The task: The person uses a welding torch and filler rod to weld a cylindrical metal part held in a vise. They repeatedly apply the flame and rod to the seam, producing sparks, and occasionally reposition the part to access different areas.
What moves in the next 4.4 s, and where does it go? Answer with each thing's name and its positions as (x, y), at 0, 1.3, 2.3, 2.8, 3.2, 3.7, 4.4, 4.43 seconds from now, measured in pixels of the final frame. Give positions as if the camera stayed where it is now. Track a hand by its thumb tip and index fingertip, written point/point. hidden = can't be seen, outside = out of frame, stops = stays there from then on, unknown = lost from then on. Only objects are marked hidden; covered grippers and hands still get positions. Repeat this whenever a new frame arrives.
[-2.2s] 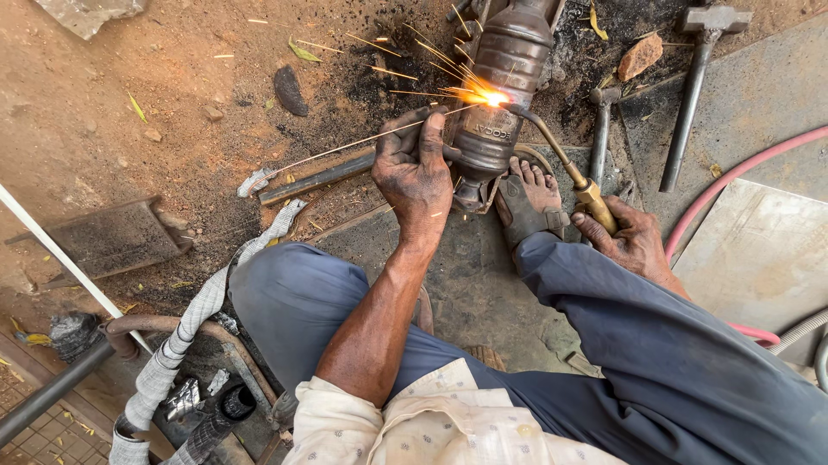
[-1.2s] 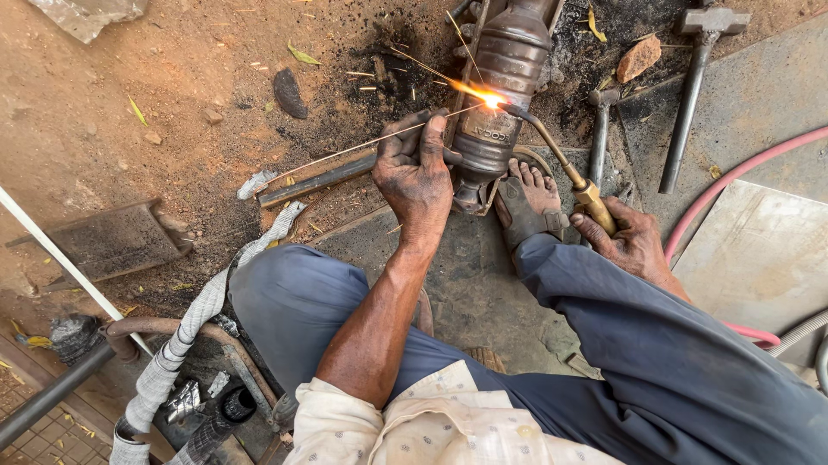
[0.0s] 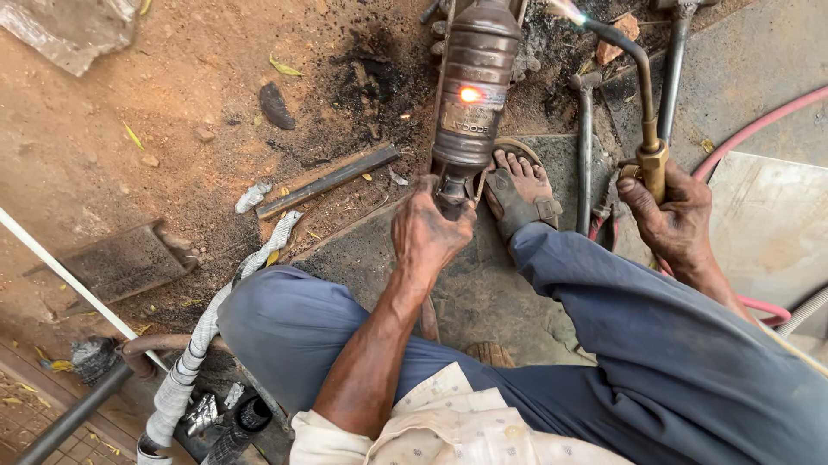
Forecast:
brass welding torch: (651, 139) (602, 165) (564, 181) stops
thin filler rod: hidden (373, 133) (377, 163) stops
left hand: (461, 207)/(437, 181) (460, 204)/(417, 179) (431, 149)/(418, 139) (423, 143)/(412, 134) stops
right hand: (623, 184)/(628, 173) (590, 209)/(589, 205) (557, 217)/(557, 216) (557, 216)/(558, 215) (557, 215)/(557, 215) (555, 215)/(553, 212) stops

